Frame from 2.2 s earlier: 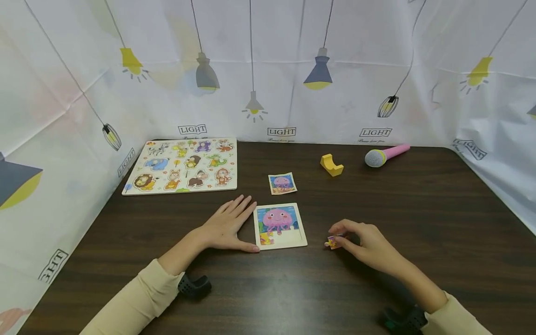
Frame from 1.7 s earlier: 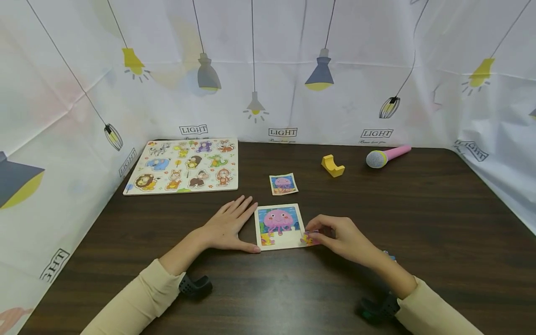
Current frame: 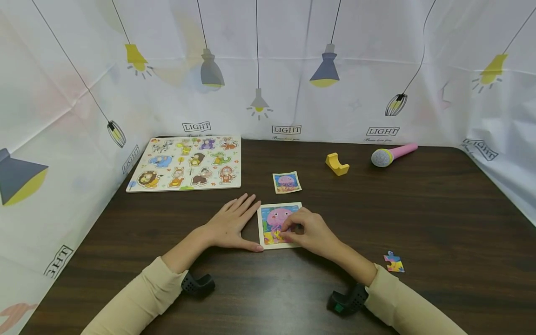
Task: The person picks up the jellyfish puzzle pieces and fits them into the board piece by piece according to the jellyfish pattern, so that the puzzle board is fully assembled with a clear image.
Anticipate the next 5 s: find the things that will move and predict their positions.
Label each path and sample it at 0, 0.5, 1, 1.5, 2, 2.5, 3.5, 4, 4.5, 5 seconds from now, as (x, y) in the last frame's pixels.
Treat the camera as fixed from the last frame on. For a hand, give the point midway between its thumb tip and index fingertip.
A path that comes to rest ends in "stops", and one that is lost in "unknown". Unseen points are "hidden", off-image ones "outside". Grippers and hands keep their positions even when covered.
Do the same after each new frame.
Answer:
right hand: (291, 233) (289, 238) (289, 238) (299, 237) (321, 233) (350, 237) (397, 260) stops

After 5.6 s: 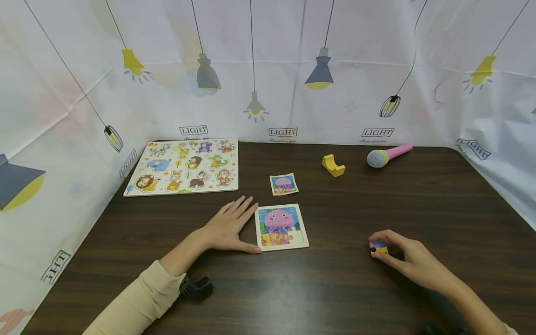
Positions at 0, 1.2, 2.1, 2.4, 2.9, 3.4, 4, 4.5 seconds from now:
blue, pink and yellow corner puzzle piece: (379, 248) (321, 233) (297, 234) stops
right hand: (377, 246) (322, 230) (299, 230) (298, 232) stops

